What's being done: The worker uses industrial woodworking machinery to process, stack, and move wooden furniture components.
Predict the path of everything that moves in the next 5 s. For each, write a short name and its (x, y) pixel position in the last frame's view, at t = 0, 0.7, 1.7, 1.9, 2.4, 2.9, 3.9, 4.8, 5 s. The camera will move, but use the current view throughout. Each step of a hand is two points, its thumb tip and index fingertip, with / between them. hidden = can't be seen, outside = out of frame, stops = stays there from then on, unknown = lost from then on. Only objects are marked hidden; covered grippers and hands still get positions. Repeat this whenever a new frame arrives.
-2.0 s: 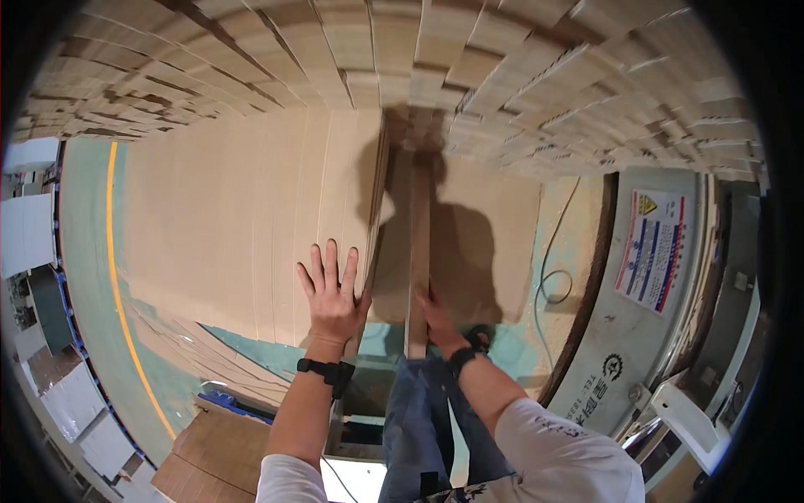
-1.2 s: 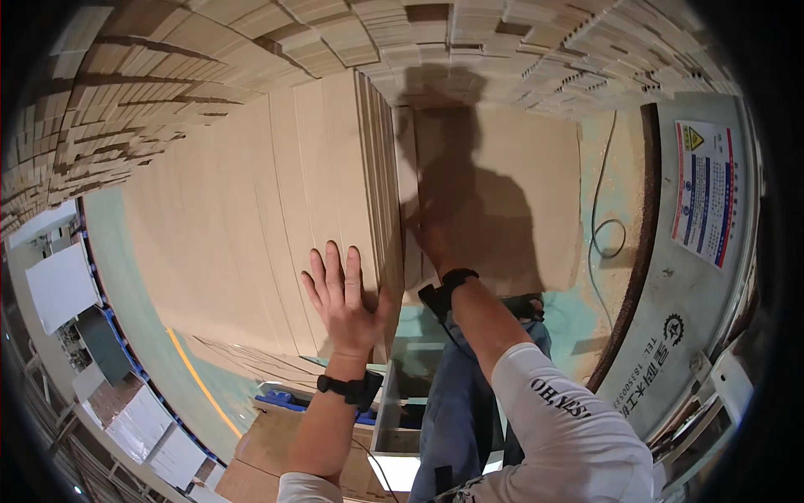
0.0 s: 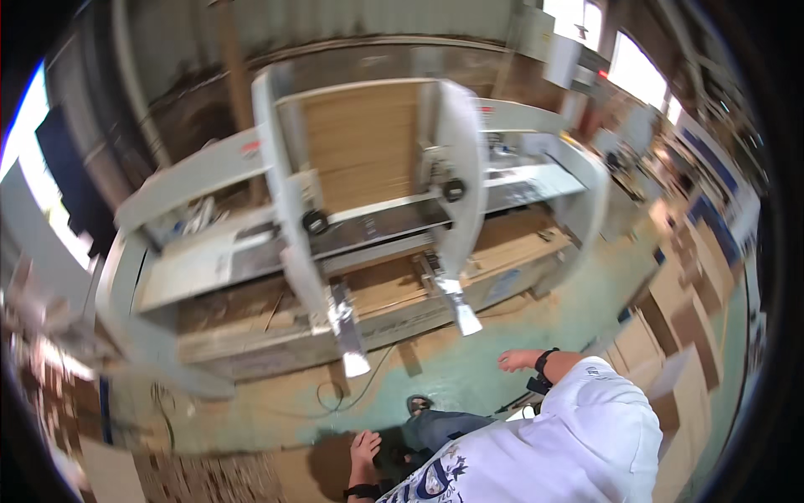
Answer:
ribbed metal block: hidden hidden hidden hidden (661, 188) (661, 188) (664, 194) (658, 171) (645, 164)
left hand: (368, 435)/(371, 432) (558, 258)/(566, 264) (657, 216)/(659, 222) (646, 210)/(646, 216) (636, 190)/(636, 193) (655, 194)/(655, 194) (657, 192)/(658, 188) stops
right hand: (498, 370)/(499, 369) (586, 356)/(580, 361) (628, 398)/(621, 403) (648, 360)/(644, 363) (665, 268)/(664, 272) (672, 247)/(672, 250) (665, 198)/(663, 194) (659, 176)/(654, 171) (646, 168)/(640, 164)

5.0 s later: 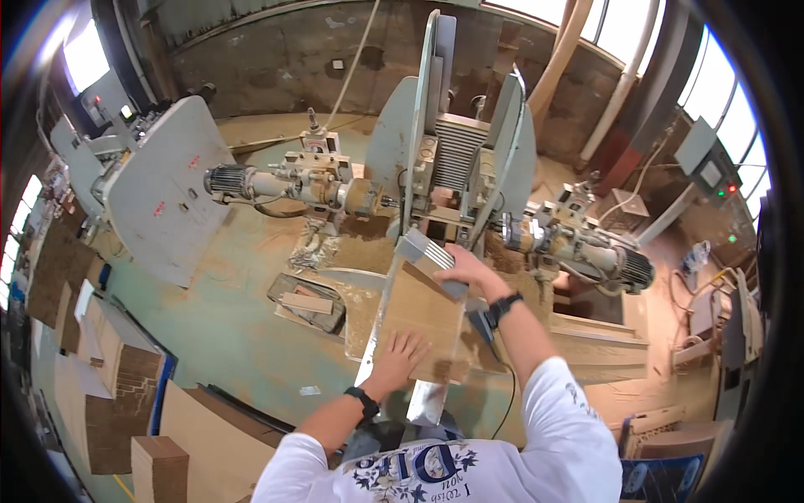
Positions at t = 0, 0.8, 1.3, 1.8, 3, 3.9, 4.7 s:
ribbed metal block: (431, 262) (420, 262) (416, 272) stops
batch of drilled MDF slats: (423, 321) (411, 347) (411, 351) hidden (411, 350) (406, 355) (403, 358)
left hand: (409, 371)/(428, 343) (391, 413)/(414, 386) (391, 412)/(416, 385) unknown
right hand: (438, 279)/(444, 255) (434, 278)/(435, 253) (428, 290)/(422, 271) (423, 258)/(428, 251) (408, 322)/(410, 292) (415, 334)/(407, 287) (412, 317)/(420, 289)

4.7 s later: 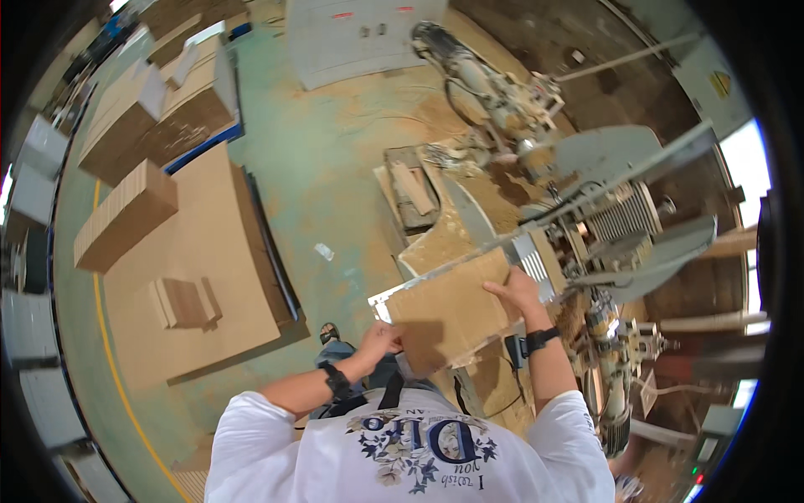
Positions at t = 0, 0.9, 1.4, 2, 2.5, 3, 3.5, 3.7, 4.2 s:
batch of drilled MDF slats: (452, 311) (467, 294) (479, 291) (481, 291) (478, 333) (436, 317) (264, 281) (219, 276) (175, 280)
left hand: (409, 331)/(404, 338) (429, 332)/(422, 316) (430, 326)/(418, 302) (425, 322)/(439, 323) (422, 338)/(440, 342) (387, 322)/(400, 320) (197, 282)/(215, 290) (174, 273)/(184, 280) (179, 274)/(176, 282)
right hand: (489, 290)/(512, 279) (508, 286)/(533, 262) (505, 281)/(537, 249) (528, 269)/(545, 228) (504, 298)/(523, 289) (488, 300)/(498, 263) (310, 264)/(323, 243) (259, 259)/(264, 252) unknown

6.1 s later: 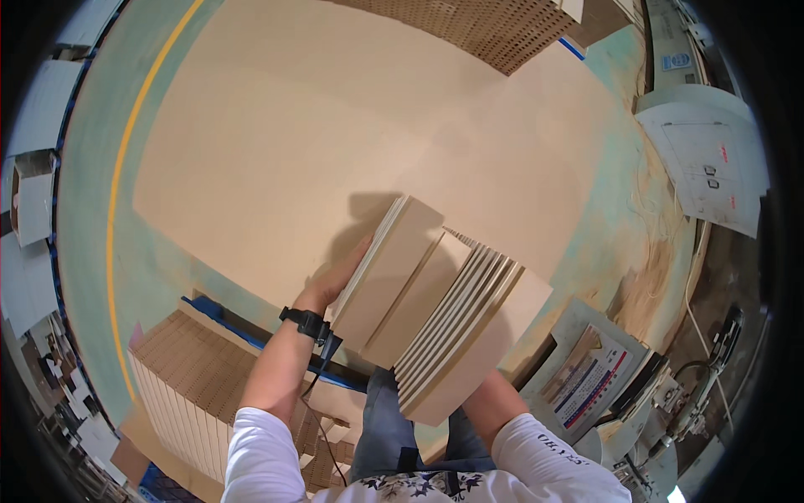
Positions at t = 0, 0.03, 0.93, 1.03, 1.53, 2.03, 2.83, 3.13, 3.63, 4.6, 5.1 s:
batch of drilled MDF slats: hidden hidden (453, 303) (445, 300) (440, 306) (440, 306) (433, 312) (443, 304) (453, 295) stops
small stack of MDF slats: hidden hidden hidden hidden (483, 315) (435, 283) hidden hidden hidden (441, 273) (424, 256)

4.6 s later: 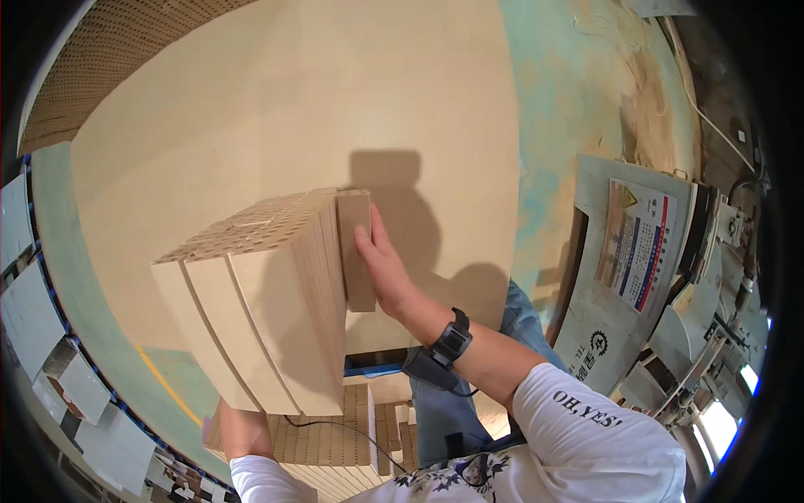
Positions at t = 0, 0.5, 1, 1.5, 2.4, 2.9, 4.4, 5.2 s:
small stack of MDF slats: (357, 249) (327, 243) (339, 235) hidden hidden hidden hidden hidden
loose bundle of MDF slats: hidden hidden hidden hidden hidden (429, 457) (413, 405) (415, 411)
left hand: (221, 285)/(240, 278) (218, 280)/(235, 272) (280, 340)/(287, 329) (525, 335)/(517, 324) (687, 334)/(683, 324) (562, 448)/(561, 442) (415, 385)/(420, 380) (420, 401)/(421, 392)
right hand: (359, 225)/(367, 208) (323, 225)/(349, 201) (446, 229)/(444, 221) (590, 380)/(580, 363) (446, 473)/(439, 463) (416, 449)/(408, 434) (393, 384)/(394, 377) (404, 388)/(401, 376)

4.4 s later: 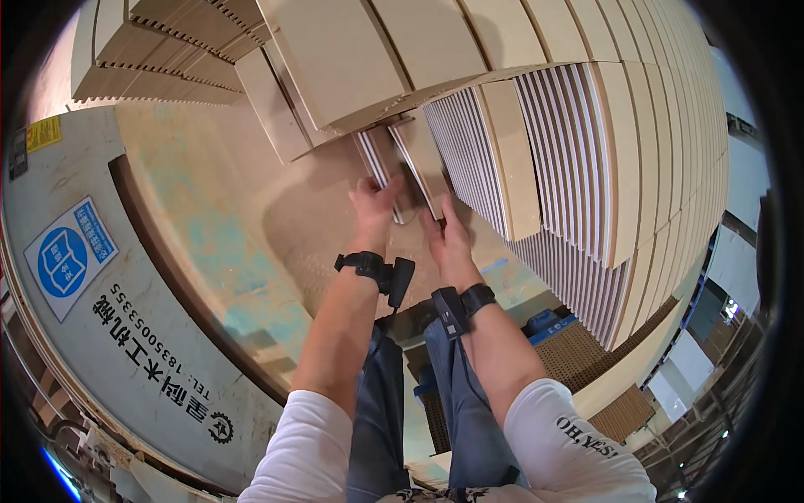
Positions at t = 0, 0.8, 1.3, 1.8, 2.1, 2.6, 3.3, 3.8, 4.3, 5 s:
loose bundle of MDF slats: (402, 170) (403, 174) (408, 189) (405, 191) (394, 189) (393, 254) (513, 248) (497, 234) (493, 209) (494, 204)
left hand: (392, 183)/(377, 185) (382, 171)/(374, 174) (379, 185)/(370, 178) (366, 181)/(364, 177) (379, 182)/(369, 178) (357, 261)/(364, 246) (463, 257)/(434, 219) (423, 244)/(425, 214) (424, 200)/(435, 191) (411, 190)/(424, 185)
right hand: (447, 201)/(441, 202) (427, 203)/(425, 201) (435, 214)/(426, 210) (428, 221)/(416, 214) (403, 231)/(411, 214) (405, 303)/(420, 267) (529, 272)/(513, 246) (527, 249)/(502, 233) (502, 249)/(478, 240) (499, 231)/(486, 219)

